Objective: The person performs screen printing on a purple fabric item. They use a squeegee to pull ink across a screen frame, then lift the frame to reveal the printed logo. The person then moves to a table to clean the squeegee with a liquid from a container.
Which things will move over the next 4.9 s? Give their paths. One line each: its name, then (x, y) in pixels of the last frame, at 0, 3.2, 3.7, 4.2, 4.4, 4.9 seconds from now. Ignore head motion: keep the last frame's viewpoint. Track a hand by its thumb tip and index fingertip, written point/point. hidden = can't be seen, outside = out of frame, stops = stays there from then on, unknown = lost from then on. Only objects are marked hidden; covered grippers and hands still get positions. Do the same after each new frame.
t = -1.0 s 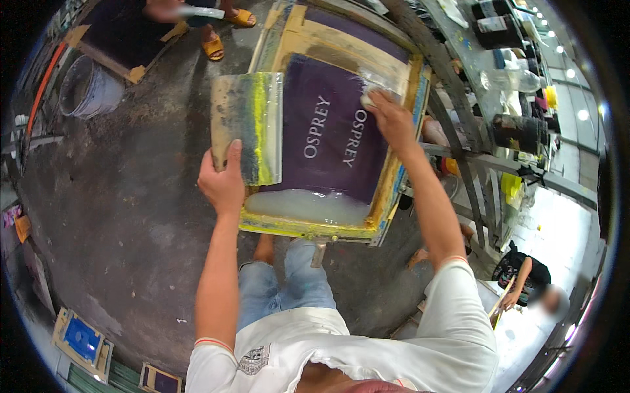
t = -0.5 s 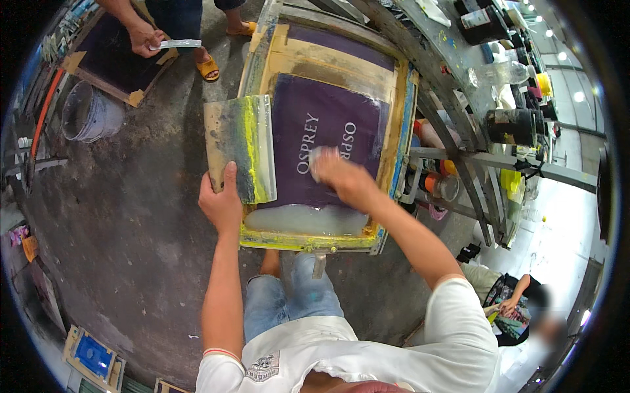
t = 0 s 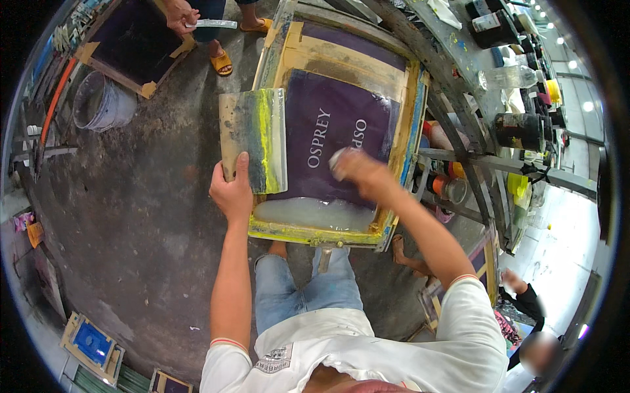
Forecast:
wooden squeegee with yellow ink stains: (253, 140) (254, 127) (258, 122) (259, 125) (261, 132) (398, 124)
crumpled white rag: (339, 162) hidden hidden hidden (441, 194) (380, 77)
left hand: (244, 154)/(234, 161) (243, 137)/(233, 141) (248, 132)/(236, 136) (244, 134)/(236, 144) (242, 145)/(238, 154) (349, 122)/(316, 108)

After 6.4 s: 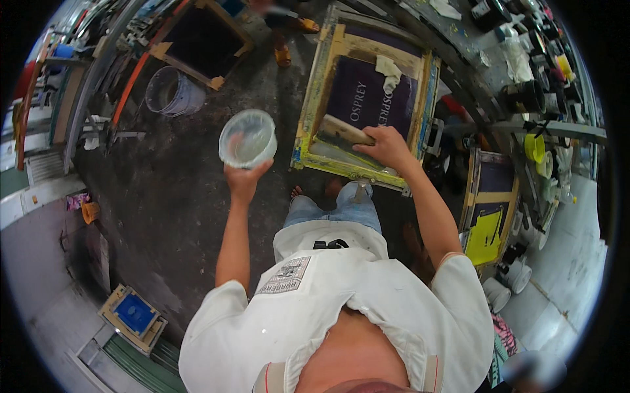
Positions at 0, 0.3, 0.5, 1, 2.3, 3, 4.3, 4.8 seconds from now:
wooden squeegee with yellow ink stains: (343, 140) (334, 146) (336, 148) (372, 148) (420, 189) (426, 181) (375, 154) (365, 157)
clear round plastic tub: (247, 140) (226, 187) (243, 184) (298, 154) (371, 160) (341, 170) (248, 183) (265, 177)
left hand: (271, 162)/(242, 134) (252, 199)/(218, 187) (269, 198)/(238, 183) (309, 181)/(282, 151) (375, 200)/(357, 156) (337, 211)/(330, 163) (261, 244)/(240, 175) (286, 216)/(257, 169)
right hand: (357, 149)/(365, 139) (346, 152)/(351, 141) (346, 157)/(353, 147) (385, 156)/(386, 148) (424, 196)/(432, 190) (416, 191)/(431, 180) (392, 168)/(396, 153) (379, 163)/(379, 149)

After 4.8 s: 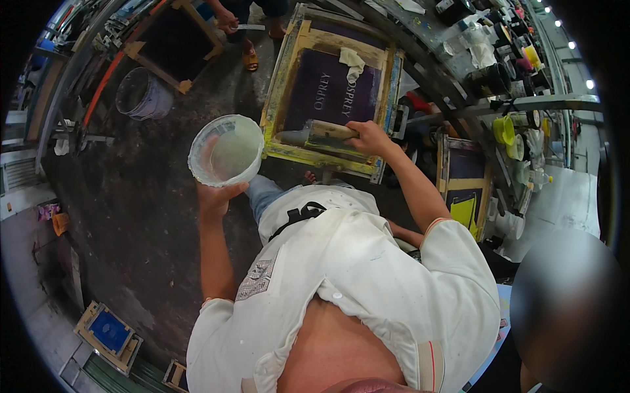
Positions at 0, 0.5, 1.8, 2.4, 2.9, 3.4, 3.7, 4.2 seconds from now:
wooden squeegee with yellow ink stains: (333, 138) (343, 125) (440, 145) (405, 157) (426, 142) (408, 169) (406, 147) (315, 136)
clear round plastic tub: (226, 151) (257, 137) (340, 121) (328, 145) (306, 155) (333, 151) (319, 165) (221, 130)
left hand: (248, 186)/(217, 138) (277, 168)/(251, 127) (345, 158)/(330, 108) (323, 191)/(315, 123) (304, 198)/(299, 135) (326, 195)/(329, 134) (306, 216)/(313, 139) (245, 167)/(213, 120)
right hand: (347, 142)/(347, 129) (357, 127)/(354, 119) (425, 153)/(444, 141) (410, 166)/(424, 152) (421, 157)/(438, 144) (404, 177)/(421, 163) (419, 155)/(428, 142) (330, 139)/(331, 126)

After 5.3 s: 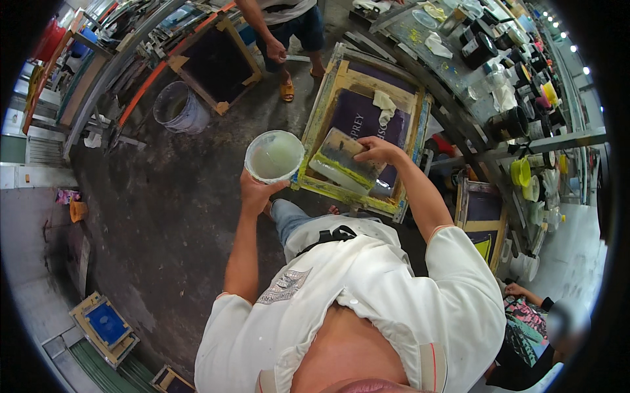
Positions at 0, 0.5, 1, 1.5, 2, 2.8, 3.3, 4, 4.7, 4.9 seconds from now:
wooden squeegee with yellow ink stains: (348, 161) (400, 160) (443, 174) (458, 186) (422, 174) (458, 183) (444, 200) (447, 164) (449, 119) (443, 111)
clear round plastic tub: (275, 157) (331, 155) (387, 167) (384, 158) (361, 160) (378, 157) (379, 159) (342, 174) (338, 156) (341, 149)
left hand: (288, 182)/(266, 149) (327, 176)/(317, 138) (384, 193)/(378, 154) (386, 191)/(372, 143) (358, 197)/(350, 140) (376, 191)/(369, 143) (372, 198)/(374, 142) (333, 217)/(338, 154) (340, 191)/(329, 141) (346, 192)/(333, 137)
right hand: (355, 160)/(350, 149) (411, 174)/(417, 162) (438, 192)/(452, 181) (447, 195)/(464, 186) (433, 188)/(441, 178) (445, 191)/(464, 183) (440, 205)/(451, 196) (458, 169)/(465, 158) (459, 147)/(463, 123) (462, 126)/(450, 112)

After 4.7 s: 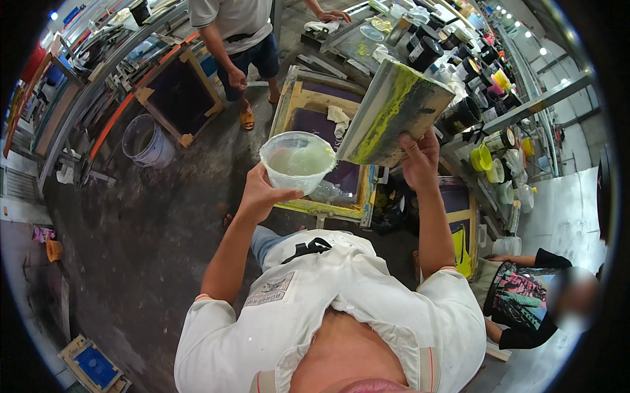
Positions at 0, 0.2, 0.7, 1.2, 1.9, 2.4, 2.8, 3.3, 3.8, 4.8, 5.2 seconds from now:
wooden squeegee with yellow ink stains: (394, 113) (389, 109) (350, 138) (356, 156) (308, 183) (314, 180) (327, 164) (359, 163) (401, 158) (403, 157) (418, 152)
clear round plastic tub: (298, 162) (300, 155) (308, 154) (252, 127) (228, 158) (240, 162) (246, 168) (295, 170) (333, 159) (304, 161) (334, 151)
left hand: (302, 192)/(289, 151) (308, 191)/(292, 146) (310, 187)/(302, 145) (265, 160)/(248, 121) (244, 185)/(222, 152) (255, 189)/(235, 156) (261, 193)/(244, 163) (298, 190)/(281, 158) (342, 187)/(324, 151) (311, 201)/(294, 146) (340, 184)/(325, 142)
right hand: (406, 135)/(408, 114) (408, 118)/(397, 109) (368, 131)/(356, 131) (371, 164)/(366, 150) (322, 183)/(313, 173) (318, 179)/(314, 167) (339, 165)/(336, 154) (371, 179)/(380, 163) (398, 178)/(413, 165) (411, 170)/(421, 158) (412, 168)/(428, 156)

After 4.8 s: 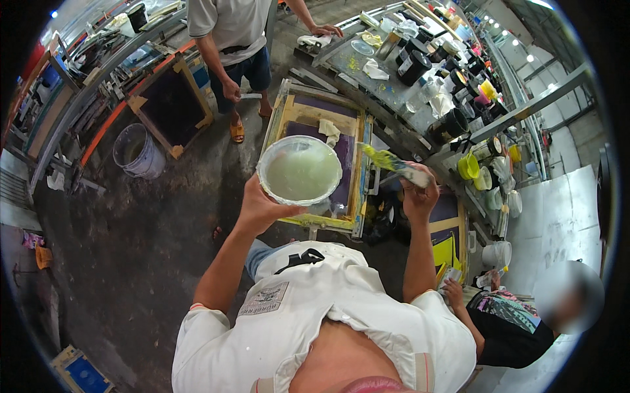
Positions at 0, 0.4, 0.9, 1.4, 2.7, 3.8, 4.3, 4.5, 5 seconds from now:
wooden squeegee with yellow ink stains: (394, 165) (409, 160) (398, 166) (319, 185) (309, 191) (346, 156) (372, 165) (356, 169) (353, 167)
clear round plastic tub: (299, 171) (327, 160) (337, 165) (245, 156) (240, 178) (288, 181) (306, 169) (298, 165) (249, 187)
left hand: (306, 210)/(289, 156) (334, 192)/(318, 152) (336, 203)/(327, 149) (263, 195)/(237, 151) (259, 203)/(236, 173) (290, 204)/(274, 170) (319, 201)/(298, 162) (315, 200)/(290, 157) (263, 224)/(232, 172)
right hand: (401, 177)/(411, 166) (403, 176)/(418, 163) (399, 176)/(409, 161) (335, 187)/(329, 174) (312, 188)/(306, 176) (359, 173)/(365, 159) (374, 189)/(387, 173) (374, 184)/(383, 171) (387, 172)/(383, 162)

